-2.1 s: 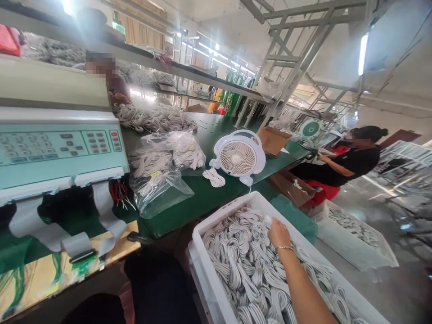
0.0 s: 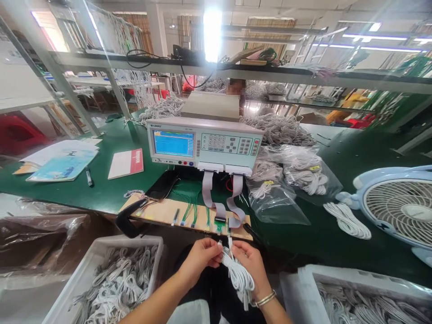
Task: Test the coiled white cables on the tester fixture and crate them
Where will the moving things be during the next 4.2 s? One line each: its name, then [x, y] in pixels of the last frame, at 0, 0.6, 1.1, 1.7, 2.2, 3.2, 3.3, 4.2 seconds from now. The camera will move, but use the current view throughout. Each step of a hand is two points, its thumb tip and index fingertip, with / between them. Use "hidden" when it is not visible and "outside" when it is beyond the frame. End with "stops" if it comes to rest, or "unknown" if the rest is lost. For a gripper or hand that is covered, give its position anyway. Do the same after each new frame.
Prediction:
coiled white cable: [237, 272] [232, 266] [227, 262] [228, 261] [203, 287] hidden hidden hidden
coiled white cable: [245, 295] [249, 299] [239, 287] hidden hidden [221, 278] [229, 281] [229, 261]
left hand: [222, 244]/[220, 250] [221, 241]/[218, 247] [219, 237]/[220, 244] [219, 229]/[226, 238] [208, 254]/[216, 252] [222, 258]/[227, 267] [221, 258]/[225, 268] [217, 250]/[218, 247]

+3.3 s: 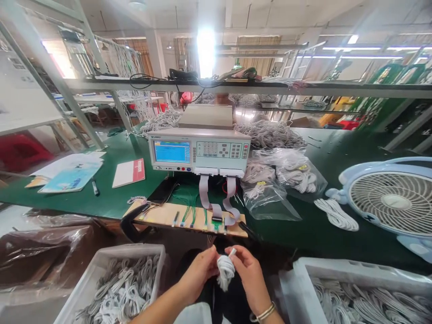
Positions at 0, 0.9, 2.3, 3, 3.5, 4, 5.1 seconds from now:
coiled white cable: [225, 270] [225, 254] [223, 244] [200, 278] hidden hidden hidden
coiled white cable: hidden hidden hidden hidden hidden outside [231, 266]
left hand: [217, 250]/[222, 259] [214, 244]/[215, 242] [214, 225]/[221, 232] [217, 277]/[214, 269] unknown
right hand: [230, 254]/[227, 250] [225, 235]/[221, 234] [221, 233]/[218, 237] [246, 280]/[244, 277] outside outside/[370, 314] [225, 238]/[223, 240]

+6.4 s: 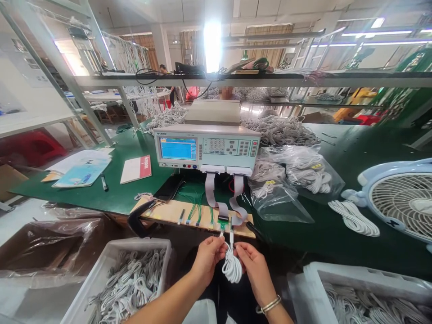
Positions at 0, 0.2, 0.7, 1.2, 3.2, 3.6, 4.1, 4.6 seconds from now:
coiled white cable: [232, 265] [230, 266] [231, 263] [229, 256] hidden hidden hidden hidden
coiled white cable: hidden hidden hidden hidden outside [229, 293] [222, 283] [228, 273]
coiled white cable: hidden hidden hidden hidden outside [269, 263] [242, 279] [245, 299]
left hand: [223, 237]/[221, 245] [224, 236]/[221, 244] [224, 236]/[222, 243] [219, 225]/[228, 235] [266, 300]/outside [230, 286]/[237, 281] [227, 262]/[228, 246] [227, 248]/[226, 253]
right hand: [237, 246]/[234, 247] [237, 246]/[234, 246] [238, 245]/[234, 245] [232, 235]/[231, 241] outside [274, 257]/[267, 241] [232, 259]/[231, 248] [236, 250]/[232, 247]

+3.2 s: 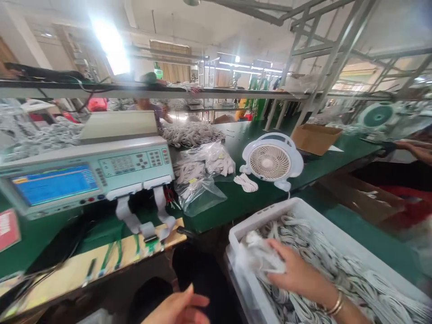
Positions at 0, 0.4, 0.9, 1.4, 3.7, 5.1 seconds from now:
coiled white cable: [251, 263] [154, 308] [149, 303] [159, 286] outside hidden
coiled white cable: [267, 255] [184, 250] [170, 281] [175, 297] hidden [160, 274]
left hand: [190, 283]/[201, 301] [152, 300]/[163, 288] [150, 278]/[155, 259] [155, 262]/[156, 267] [129, 296]/[140, 288] [146, 259]/[148, 265]
right hand: [270, 271]/[262, 249] [185, 242]/[182, 232] [157, 269]/[158, 258] [161, 257]/[159, 256] [135, 299]/[139, 302] [156, 251]/[156, 254]

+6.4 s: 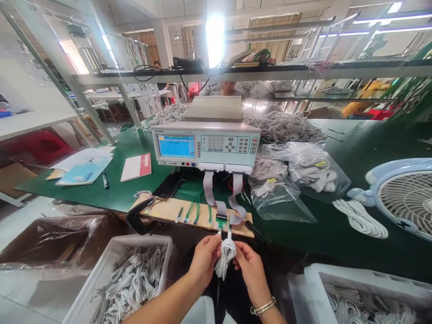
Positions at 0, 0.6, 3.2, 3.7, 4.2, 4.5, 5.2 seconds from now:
coiled white cable: hidden hidden hidden hidden outside [247, 302] [224, 285]
left hand: [220, 235]/[218, 242] [218, 224]/[227, 233] [215, 230]/[226, 234] unknown
right hand: [234, 245]/[229, 243] [228, 234]/[224, 236] [226, 233]/[224, 238] [287, 283]/[280, 282] outside [259, 307]/[244, 296] [230, 266]/[229, 257]

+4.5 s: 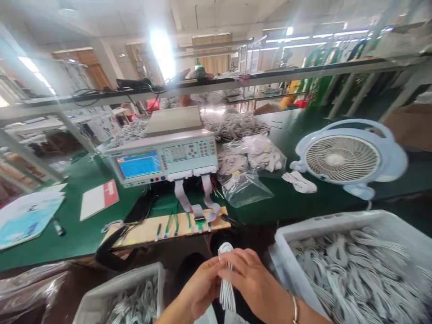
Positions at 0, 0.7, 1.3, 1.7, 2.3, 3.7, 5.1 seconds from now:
coiled white cable: [227, 277] [209, 275] [216, 256] [215, 256] [213, 252] [207, 241] hidden
left hand: [226, 259]/[233, 259] [208, 253]/[210, 249] [203, 246]/[201, 240] [201, 237]/[198, 244] [199, 235]/[198, 241] [197, 223]/[206, 230] unknown
right hand: [235, 276]/[222, 273] [211, 256]/[210, 249] [208, 235]/[206, 234] [206, 235]/[205, 233] [207, 230]/[206, 232] [203, 227]/[204, 231] [311, 270]/[301, 264]

